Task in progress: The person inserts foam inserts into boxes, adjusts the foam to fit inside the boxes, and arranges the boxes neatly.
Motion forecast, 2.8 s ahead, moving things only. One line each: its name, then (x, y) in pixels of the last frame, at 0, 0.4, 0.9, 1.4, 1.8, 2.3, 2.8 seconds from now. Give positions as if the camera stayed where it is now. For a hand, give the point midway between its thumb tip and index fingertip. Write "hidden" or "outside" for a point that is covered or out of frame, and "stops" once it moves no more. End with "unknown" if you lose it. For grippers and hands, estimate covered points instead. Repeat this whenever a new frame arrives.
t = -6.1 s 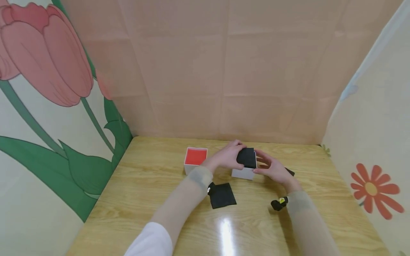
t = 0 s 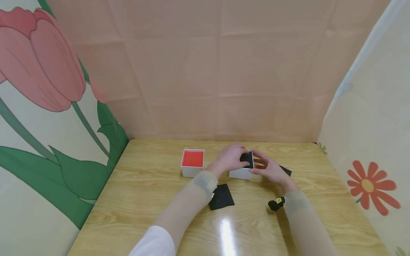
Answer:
left hand: (257, 159) (259, 160) (259, 161) (259, 161) (257, 161) (247, 161) unknown

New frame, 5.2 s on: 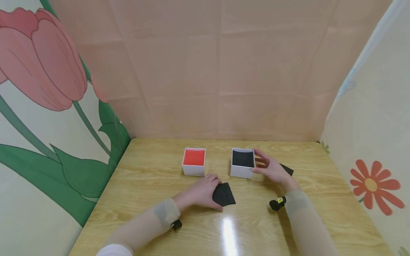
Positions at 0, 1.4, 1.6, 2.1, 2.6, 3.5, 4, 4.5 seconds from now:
black square foam insert: (223, 195) (223, 196) (223, 196) (222, 193) (225, 187) (237, 167) (242, 158) (246, 158)
left hand: (230, 197) (229, 197) (230, 196) (230, 193) (232, 187) (244, 168) (249, 159) (253, 158)

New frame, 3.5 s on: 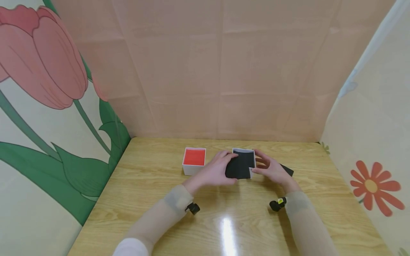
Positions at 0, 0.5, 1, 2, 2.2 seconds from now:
black square foam insert: (238, 167) (243, 158) (247, 158) (245, 158) hidden
left hand: (245, 168) (250, 159) stops

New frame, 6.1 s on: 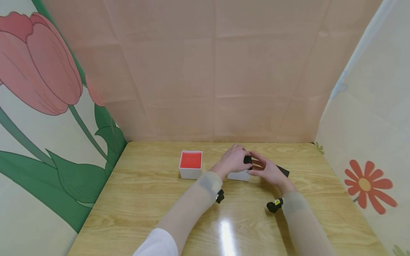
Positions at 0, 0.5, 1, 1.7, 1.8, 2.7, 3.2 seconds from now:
left hand: (259, 160) (258, 162) (258, 162) (258, 162) (258, 162) (241, 158) unknown

